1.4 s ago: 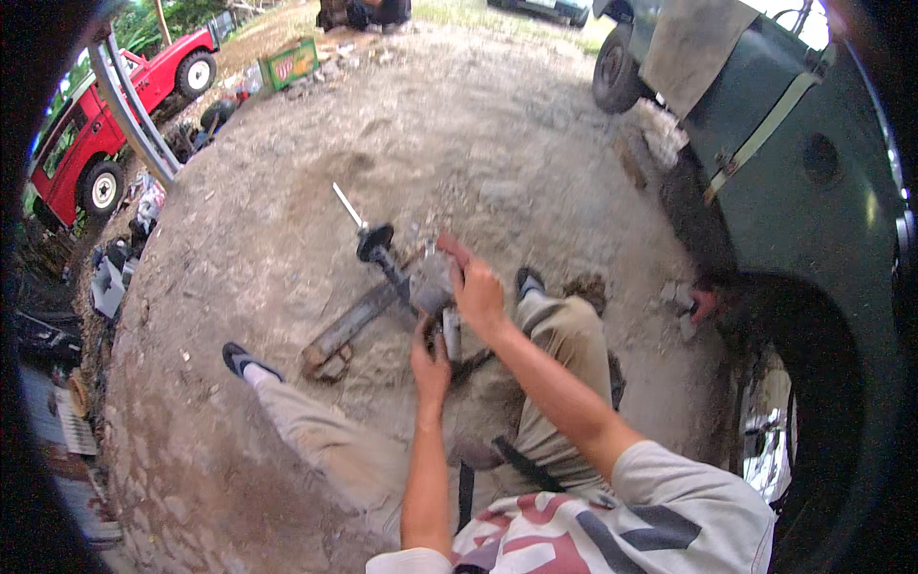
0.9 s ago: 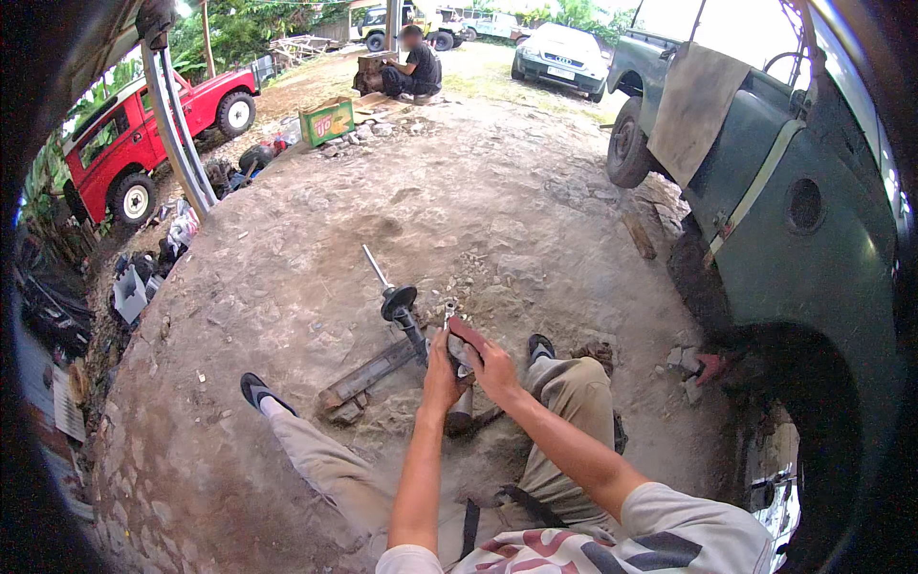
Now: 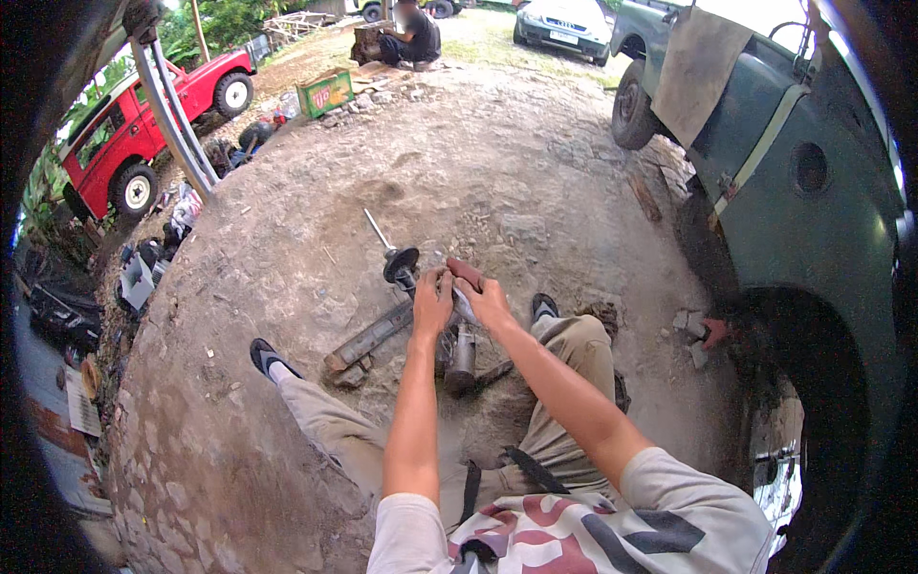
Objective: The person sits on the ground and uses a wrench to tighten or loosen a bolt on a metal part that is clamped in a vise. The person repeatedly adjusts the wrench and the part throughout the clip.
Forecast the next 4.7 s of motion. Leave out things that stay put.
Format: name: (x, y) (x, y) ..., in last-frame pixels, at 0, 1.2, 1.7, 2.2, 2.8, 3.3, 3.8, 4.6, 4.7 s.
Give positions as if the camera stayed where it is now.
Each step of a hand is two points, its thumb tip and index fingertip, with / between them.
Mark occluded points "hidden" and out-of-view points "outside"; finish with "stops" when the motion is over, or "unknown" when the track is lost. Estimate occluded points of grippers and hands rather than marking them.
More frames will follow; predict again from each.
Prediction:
reddish-brown sandpaper piece: (463, 271) (458, 282) (455, 282) (455, 290) (455, 292) (458, 283) (449, 289) (455, 291) (458, 285)
right hand: (458, 288)/(458, 274) (454, 279)/(465, 291) (451, 278)/(469, 296) (454, 284)/(463, 295) (454, 288)/(462, 300) (450, 284)/(465, 305) (449, 284)/(460, 303) (453, 287)/(456, 292) (458, 282)/(461, 288)

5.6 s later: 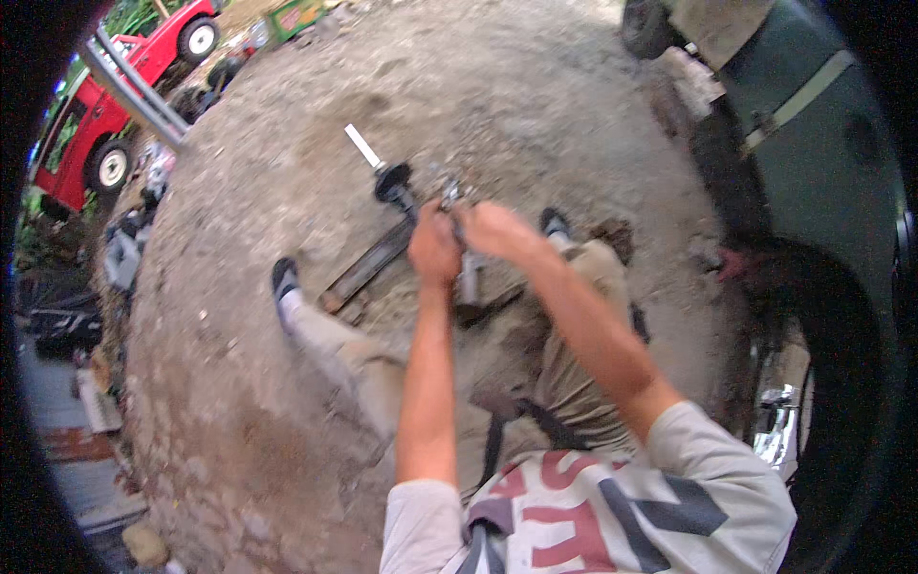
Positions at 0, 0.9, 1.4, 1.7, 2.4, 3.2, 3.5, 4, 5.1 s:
reddish-brown sandpaper piece: (460, 214) (472, 215) (470, 210) (482, 213) (475, 213) (459, 204) (456, 207) (462, 205) (464, 199)
silver motor assembly with linkage arm: (463, 254) (469, 252) (463, 235) (454, 229) (459, 228) (472, 253) (471, 255) (466, 254) (470, 243)
left hand: (439, 215)/(440, 207) (446, 209)/(444, 199) (447, 206)/(448, 198) (457, 208)/(458, 200) (450, 206)/(457, 201) (437, 199)/(441, 193) (433, 199)/(443, 198) (435, 200)/(440, 195) (431, 200)/(437, 192)
right hand: (457, 208)/(473, 231) (464, 212)/(469, 220) (469, 206)/(481, 223) (474, 211)/(481, 216) (476, 209)/(478, 219) (455, 203)/(474, 218) stops

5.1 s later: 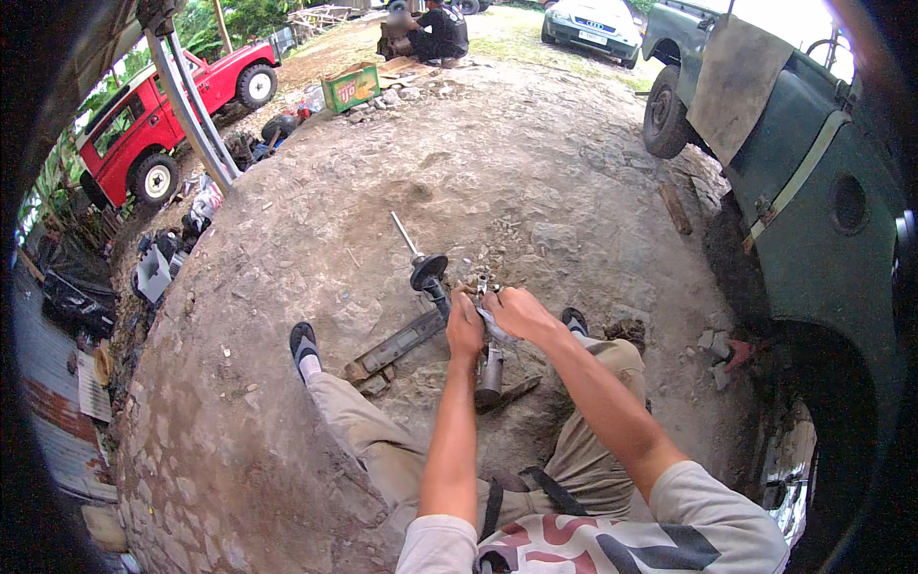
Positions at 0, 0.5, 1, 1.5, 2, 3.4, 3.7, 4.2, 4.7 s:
reddish-brown sandpaper piece: (489, 300) (488, 310) (486, 311) (493, 322) (488, 327) (526, 309) (531, 313) (492, 344) (495, 342)
silver motor assembly with linkage arm: (491, 339) (485, 345) (488, 345) (488, 346) (485, 350) (489, 345) (493, 346) (478, 356) (482, 348)
left hand: (460, 298)/(465, 292) (461, 301)/(468, 297) (459, 300)/(466, 295) (466, 282)/(471, 291) (457, 289)/(464, 301) (470, 307)/(463, 305) (478, 307)/(454, 300) (469, 333)/(454, 326) (470, 328)/(456, 327)
right hand: (481, 300)/(495, 315) (483, 303)/(498, 320) (491, 310)/(499, 322) (493, 324)/(493, 326) (487, 326)/(498, 339) (538, 314)/(528, 315) (538, 318)/(529, 313) (499, 344)/(494, 344) (494, 343)/(496, 343)

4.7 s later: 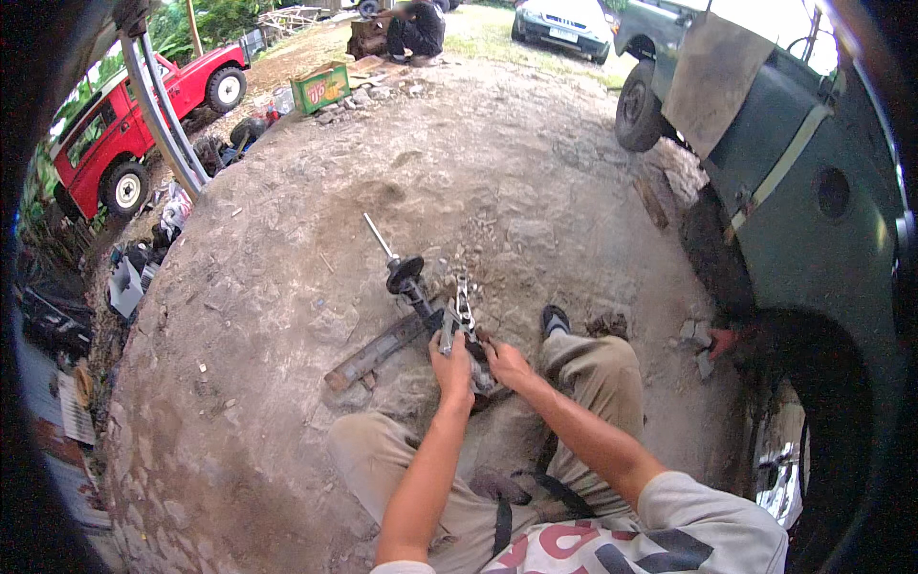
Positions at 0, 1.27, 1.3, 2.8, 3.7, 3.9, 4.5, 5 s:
reddish-brown sandpaper piece: (483, 340) (478, 342) (481, 339) (473, 334) (474, 324) (474, 317) (478, 320) (488, 316)
silver motor assembly with linkage arm: (472, 347) (457, 339) (460, 337) (454, 327) (457, 326) (460, 325) (465, 323) (467, 328)
left hand: (459, 328)/(443, 326) (435, 327)/(432, 325) (436, 325)/(433, 323) (459, 323)/(451, 316) (451, 319)/(443, 313) (458, 318)/(449, 314) (461, 318)/(451, 314) (471, 317)/(458, 313)
right hand: (483, 341)/(484, 341) (477, 357)/(480, 359) (479, 355)/(482, 357) (470, 335)/(473, 337) (459, 321)/(467, 330) (461, 319)/(466, 327) (464, 321)/(468, 326) (472, 326)/(476, 325)

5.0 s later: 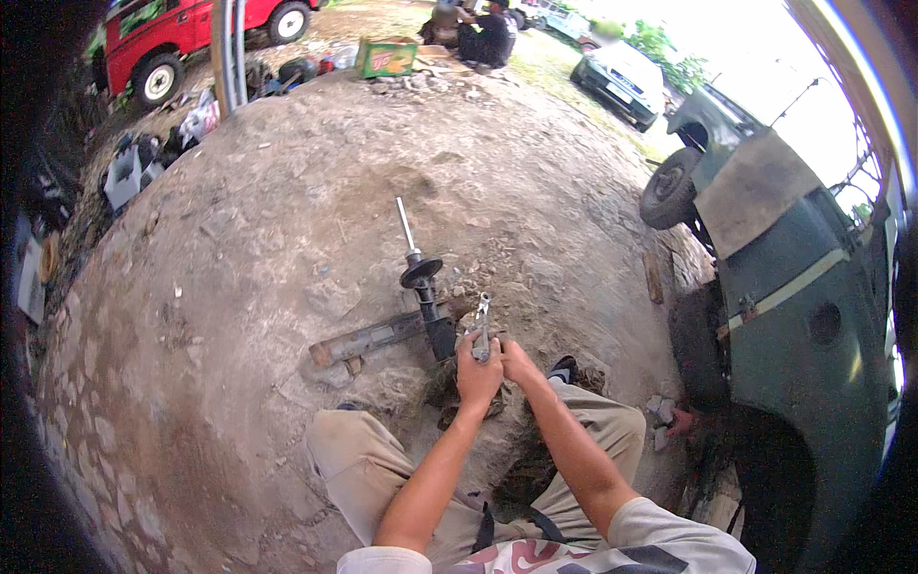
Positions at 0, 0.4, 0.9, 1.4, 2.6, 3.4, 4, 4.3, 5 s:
right hand: (484, 347)/(484, 347) (483, 345)/(483, 328) (487, 338)/(491, 321) (479, 343)/(480, 334) (483, 334)/(482, 334) (489, 327)/(479, 334) (486, 333)/(480, 333) stops

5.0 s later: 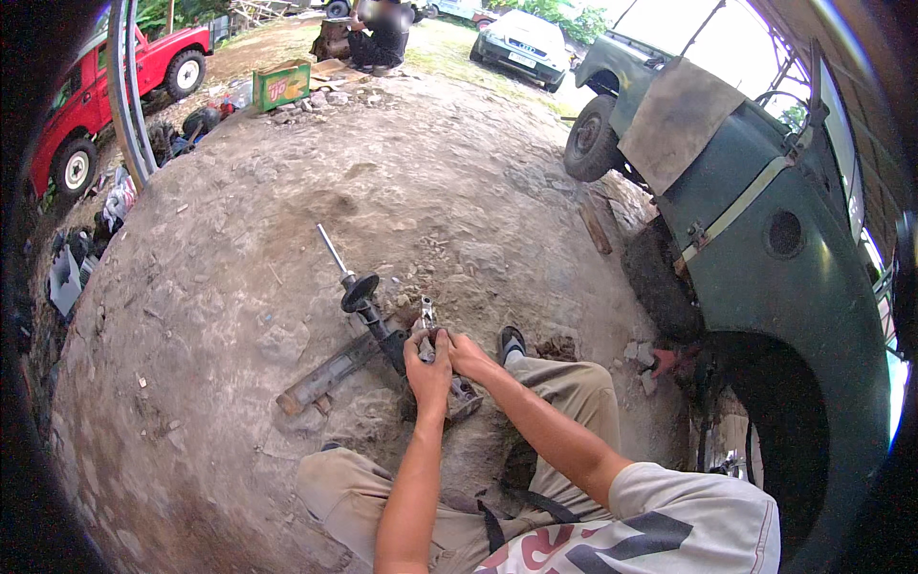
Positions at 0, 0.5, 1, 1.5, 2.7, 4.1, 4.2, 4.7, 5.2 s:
reddish-brown sandpaper piece: (446, 337) (442, 332) (461, 352) hidden (451, 363) (450, 354) (450, 355) (449, 355) (440, 355)
silver motor assembly with linkage arm: (435, 350) (432, 350) (435, 353) (422, 360) (454, 349) (445, 356) stops
left hand: (441, 332)/(426, 333) (444, 332)/(429, 333) (442, 334)/(427, 334) (448, 338)/(429, 336) (430, 339)/(430, 331) (411, 339)/(417, 335) (412, 339)/(418, 334) (412, 340)/(415, 335) (434, 338)/(431, 335)
right hand: (431, 336)/(430, 336) (431, 343)/(431, 341) (452, 355)/(449, 350) (447, 351)/(448, 364) (450, 367)/(445, 372) (453, 360)/(446, 365) (454, 361)/(448, 366) (451, 358)/(447, 364) (440, 353)/(439, 359)

